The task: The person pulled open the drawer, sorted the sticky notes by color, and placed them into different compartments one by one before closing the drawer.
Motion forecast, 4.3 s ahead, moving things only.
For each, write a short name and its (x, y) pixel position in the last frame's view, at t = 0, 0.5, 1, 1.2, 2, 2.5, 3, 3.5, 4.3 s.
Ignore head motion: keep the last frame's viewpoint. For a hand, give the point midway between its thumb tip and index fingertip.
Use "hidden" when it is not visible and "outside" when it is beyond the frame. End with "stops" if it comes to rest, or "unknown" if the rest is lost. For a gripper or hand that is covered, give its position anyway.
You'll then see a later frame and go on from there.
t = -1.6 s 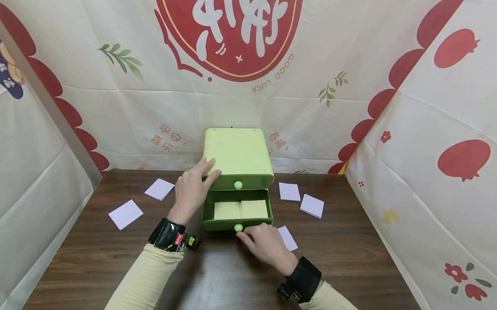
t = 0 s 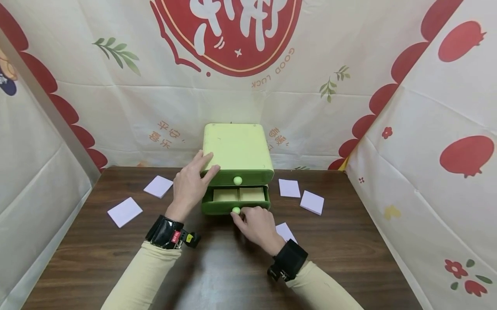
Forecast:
green drawer with yellow notes: (236, 202) (236, 197) (236, 191) stops
green drawer with round knob: hidden hidden (233, 205) (233, 205) (234, 205) (234, 205) (235, 205) (236, 208) (235, 217)
left hand: (223, 159) (216, 170) (223, 181) stops
right hand: (247, 219) (246, 210) (245, 203) (245, 203) (248, 211) (246, 210) (246, 211) (246, 218) (247, 237)

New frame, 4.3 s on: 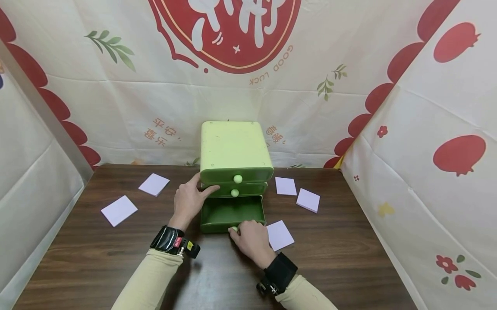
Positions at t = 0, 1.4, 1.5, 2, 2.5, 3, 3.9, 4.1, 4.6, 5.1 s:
purple sticky note pad: (279, 235) (279, 235) (279, 235) (278, 237) (278, 239) (279, 237) (285, 235) (285, 232) (287, 226) (282, 212)
right hand: (245, 235) (260, 242) (264, 242) (285, 230) (283, 234) (286, 233) (290, 227) (292, 223) (293, 214) (287, 202)

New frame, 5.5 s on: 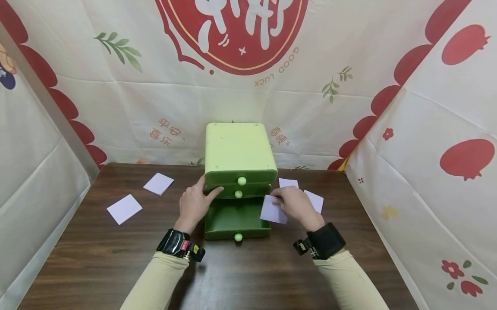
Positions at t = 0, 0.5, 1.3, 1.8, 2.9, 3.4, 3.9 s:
purple sticky note pad: (274, 209) (255, 212) (224, 218) (218, 221) (219, 223) (222, 223) (223, 222)
right hand: (279, 199) (259, 202) (229, 209) (222, 214) (225, 216) (230, 211) (248, 210)

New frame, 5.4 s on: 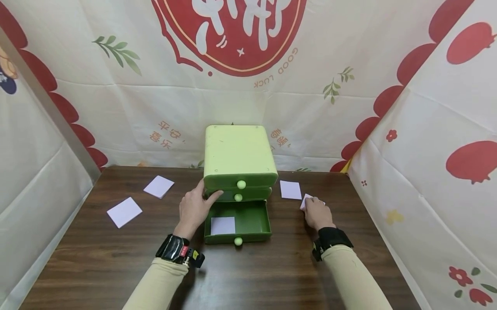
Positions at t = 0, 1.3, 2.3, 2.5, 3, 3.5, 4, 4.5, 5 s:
purple sticky note pad: (310, 205) (311, 217) (305, 216) (300, 213) (290, 211) (275, 214) (261, 211) (249, 220) (247, 223)
right hand: (313, 205) (319, 211) (315, 208) (311, 204) (298, 201) (282, 204) (267, 201) (251, 211) (249, 217)

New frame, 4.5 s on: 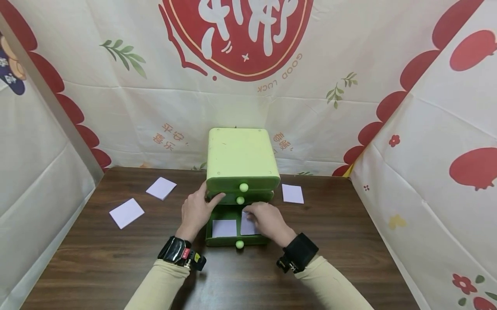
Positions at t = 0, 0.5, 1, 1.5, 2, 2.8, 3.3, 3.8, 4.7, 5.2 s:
purple sticky note pad: (293, 194) (293, 194) (293, 194) (293, 194) (293, 194) (293, 194) (293, 194) (292, 194) (289, 205) (291, 213)
right hand: (254, 214) (251, 219) (250, 220) (250, 218) (259, 217) (287, 214) (292, 207) (293, 201) (295, 205) (294, 210)

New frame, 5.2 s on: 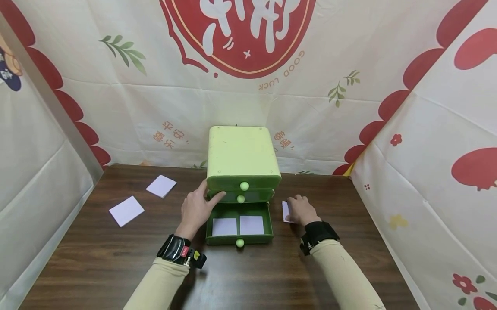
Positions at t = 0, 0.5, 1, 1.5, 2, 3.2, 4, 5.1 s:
purple sticky note pad: (291, 212) (293, 219) (294, 218) (288, 214) (275, 213) (251, 223) stops
right hand: (295, 209) (297, 211) (298, 207) (291, 203) (276, 203) (254, 217) (253, 215) (280, 203)

